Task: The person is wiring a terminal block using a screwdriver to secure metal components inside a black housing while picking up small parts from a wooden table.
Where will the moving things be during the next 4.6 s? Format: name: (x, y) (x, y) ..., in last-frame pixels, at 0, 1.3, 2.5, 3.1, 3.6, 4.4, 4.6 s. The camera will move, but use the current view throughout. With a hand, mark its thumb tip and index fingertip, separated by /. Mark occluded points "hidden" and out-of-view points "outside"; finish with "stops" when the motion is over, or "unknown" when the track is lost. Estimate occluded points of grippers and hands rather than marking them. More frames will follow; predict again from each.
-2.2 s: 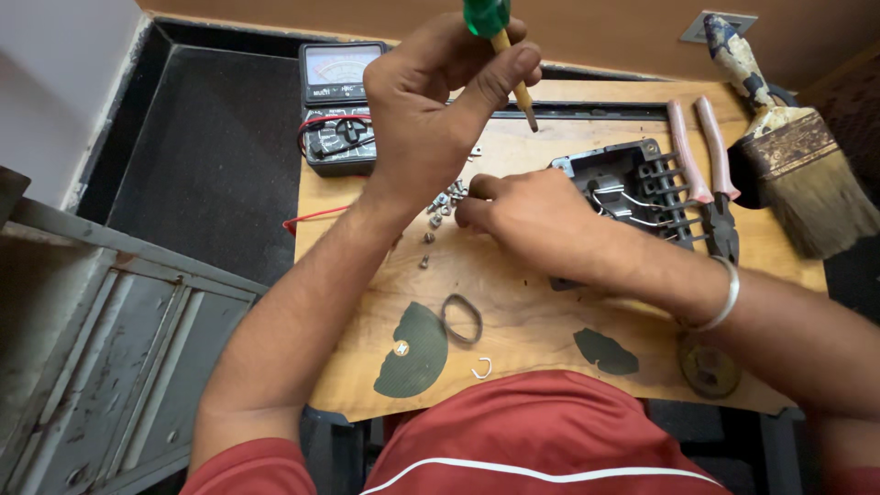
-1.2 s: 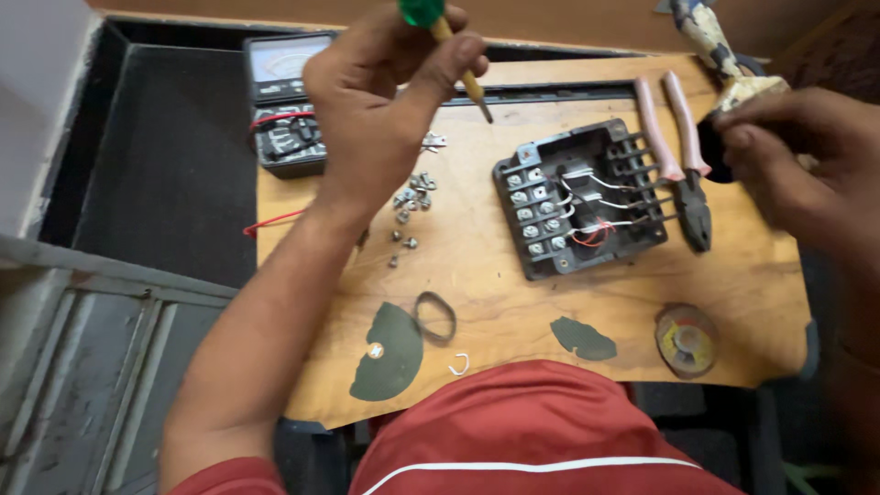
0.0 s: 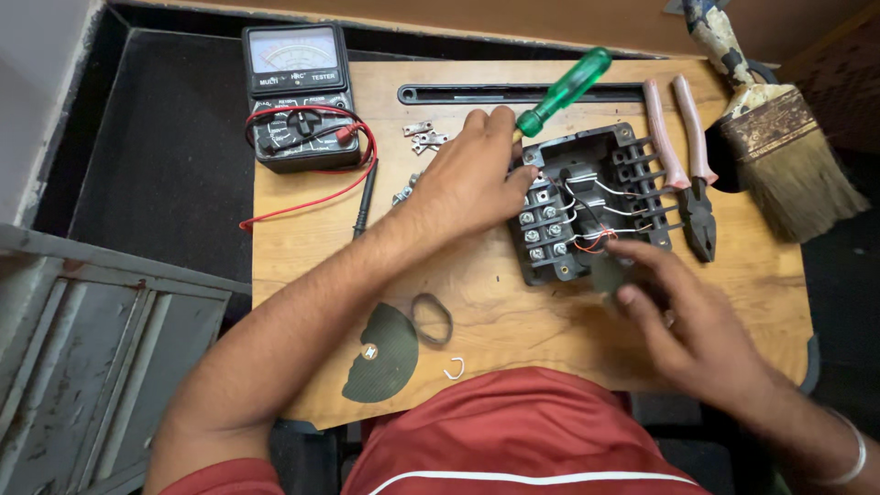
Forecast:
green-handled screwdriver: (524, 128) (507, 119) (510, 123) (511, 125) (508, 129) (513, 125) (516, 129)
small dark sandpaper scrap: (609, 278) (537, 156) (545, 150) (532, 155) (539, 157) (550, 159) (589, 125)
left hand: (533, 178)/(508, 137) (528, 195)/(492, 138) (532, 198)/(497, 143) (533, 202)/(499, 141) stops
right hand: (626, 297)/(620, 245) (542, 152)/(548, 138) (554, 142)/(562, 130) (546, 146)/(553, 134) (544, 146)/(552, 135) (565, 150)/(571, 135) (601, 121)/(605, 107)

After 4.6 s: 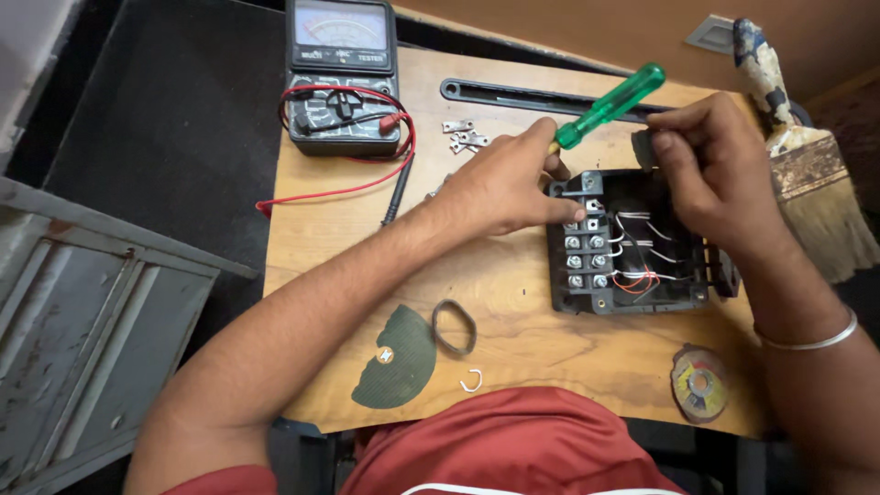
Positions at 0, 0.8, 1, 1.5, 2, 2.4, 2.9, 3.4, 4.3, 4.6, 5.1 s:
green-handled screwdriver: (562, 140) (564, 132) (560, 133) (565, 138) (566, 134) (558, 134) (560, 133) (561, 135) (686, 153) (703, 151) (698, 153)
small dark sandpaper scrap: (645, 147) (592, 171) (601, 177) (594, 170) (595, 171) (580, 160) (590, 177) (692, 251) (598, 341) stops
left hand: (578, 220)/(545, 158) (577, 209)/(546, 149) (578, 212)/(547, 152) (581, 213)/(547, 151) (574, 214)/(542, 158) (577, 214)/(544, 159) (580, 212)/(545, 154) (574, 204)/(542, 148) (664, 178)/(683, 159) (668, 178)/(690, 150) (661, 177)/(688, 152)
right hand: (653, 144)/(660, 130) (603, 161)/(619, 152) (610, 168)/(624, 159) (599, 163)/(619, 155) (602, 162)/(614, 150) (591, 158)/(605, 142) (593, 166)/(606, 152) (697, 256)/(692, 237) (843, 153)/(855, 76) (824, 99)/(826, 32) (834, 77)/(811, 58)

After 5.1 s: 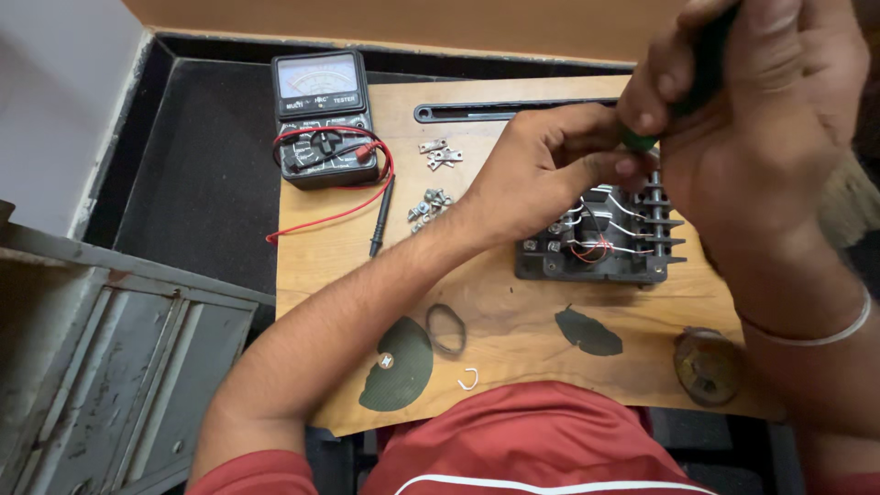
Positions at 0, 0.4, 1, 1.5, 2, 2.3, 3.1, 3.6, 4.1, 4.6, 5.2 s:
green-handled screwdriver: (638, 139) (652, 141) (627, 164) (606, 177) (619, 137) (621, 156) (619, 144) (615, 138) (619, 147) (606, 138) (605, 143)
left hand: (623, 166)/(645, 139) (618, 165)/(648, 149) (563, 281)/(576, 146) (540, 275)/(564, 152) (607, 163)/(624, 112) (601, 172)/(630, 147) (617, 189)/(611, 153) (623, 185)/(627, 142) (614, 179)/(623, 159) (608, 178)/(608, 152) (619, 195)/(618, 150)
right hand: (705, 57)/(700, 40) (705, 60)/(691, 68) (788, 57)/(693, 112) (718, 67)/(712, 119) unknown

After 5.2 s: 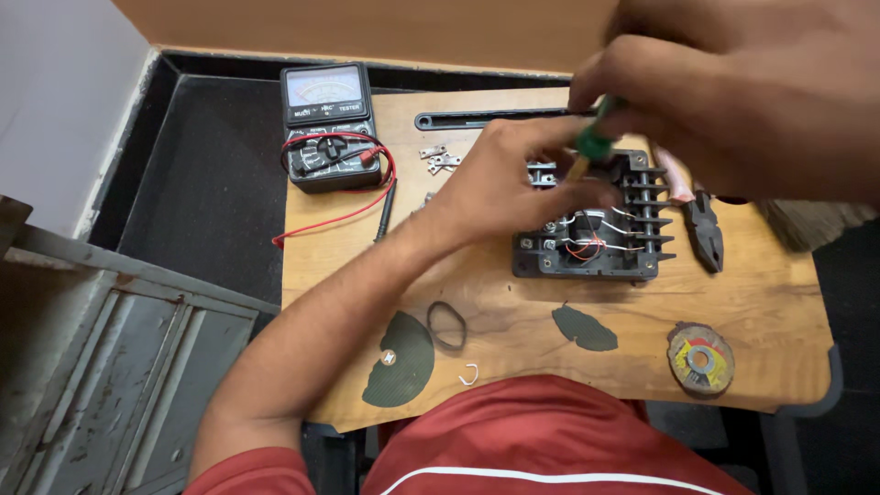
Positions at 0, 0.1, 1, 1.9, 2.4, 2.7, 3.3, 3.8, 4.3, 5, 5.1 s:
green-handled screwdriver: (591, 147) (589, 141) (556, 131) (545, 121) (506, 78) (490, 63) (500, 73) (539, 134) (541, 154) stops
left hand: (606, 196)/(604, 154) (600, 184)/(609, 148) (567, 163)/(565, 153) (558, 154)/(556, 145) (530, 116)/(535, 116) (517, 100)/(523, 103) (525, 111)/(530, 113) (529, 167)/(521, 150) (523, 192)/(527, 172) stops
right hand: (619, 133)/(609, 75) (626, 123)/(591, 77) (590, 215)/(586, 175) (567, 216)/(591, 189) (566, 219)/(554, 194) (558, 220)/(572, 198) (570, 213)/(569, 181) (577, 226)/(562, 205) (567, 231)/(556, 212) (567, 218)/(556, 204) (567, 216)/(557, 204)

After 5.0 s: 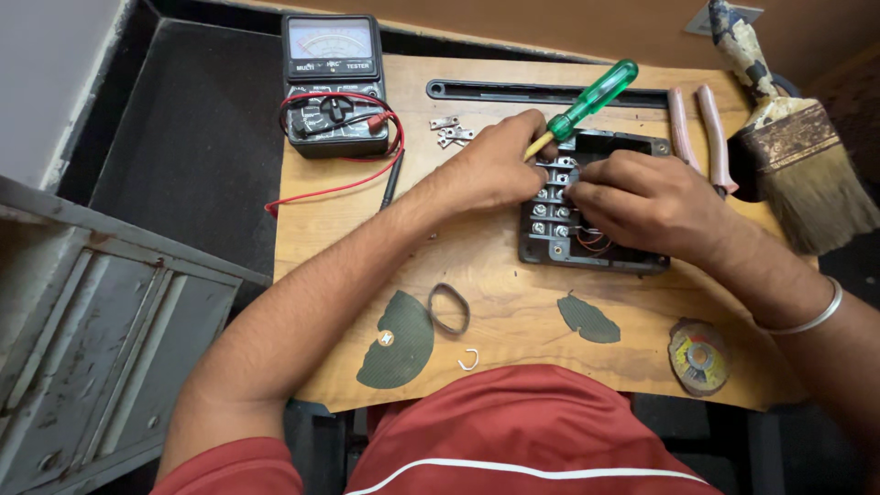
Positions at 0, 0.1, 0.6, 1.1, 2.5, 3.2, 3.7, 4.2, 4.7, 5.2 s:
green-handled screwdriver: (557, 131) (558, 131) (560, 132) (560, 134) (579, 146) (575, 141) (578, 116) (572, 101) (572, 89) outside
small silver terminal screw: hidden hidden hidden hidden hidden hidden (599, 156) (589, 135) (600, 122) (520, 164)
left hand: (537, 174)/(542, 153) (536, 173)/(542, 153) (551, 181)/(541, 155) (568, 187)/(543, 148) (576, 171)/(555, 162) (576, 169)/(562, 171) (589, 144)/(587, 159) (584, 120)/(576, 153) (583, 112)/(575, 136) outside/(475, 43)
right hand: (585, 202)/(577, 187) (586, 200)/(578, 187) (591, 205)/(588, 190) (591, 205)/(584, 193) (596, 192)/(593, 181) (599, 181)/(596, 169) (607, 163)/(612, 152) (598, 144)/(606, 133) (607, 121)/(625, 116) (564, 148)/(562, 132)

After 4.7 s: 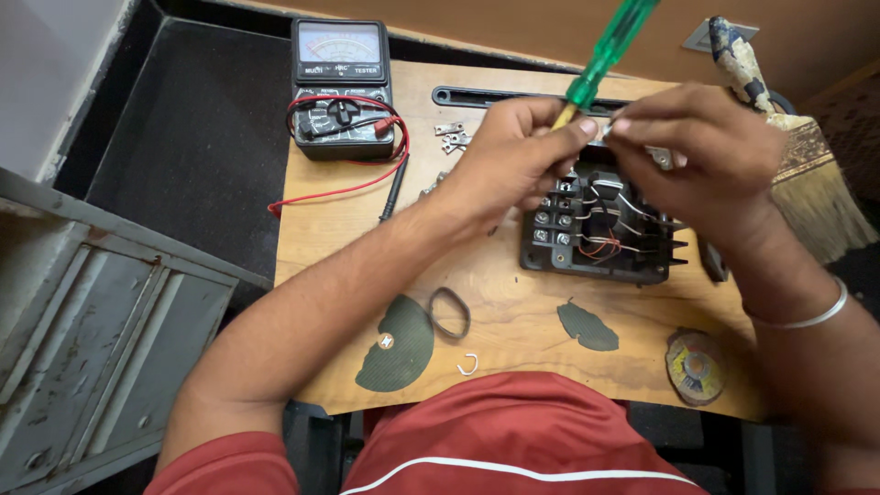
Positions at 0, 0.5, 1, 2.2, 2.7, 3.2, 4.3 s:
green-handled screwdriver: (577, 99) (460, 4) (465, 9) (656, 137) (646, 158) (636, 174) (635, 152)
small silver terminal screw: (605, 132) (525, 171) (468, 200) hidden hidden hidden hidden
left hand: (588, 122)/(579, 145) outside/(485, 53) (513, 5)/(499, 53) (652, 164)/(659, 160) (607, 199)/(621, 173) (594, 224)/(612, 180) (626, 187)/(640, 168)
right hand: (612, 132)/(630, 127) (568, 157)/(566, 141) (482, 206)/(472, 196) (788, 55)/(723, 111) (819, 36)/(725, 122) (774, 51)/(771, 121) (702, 110)/(691, 52)

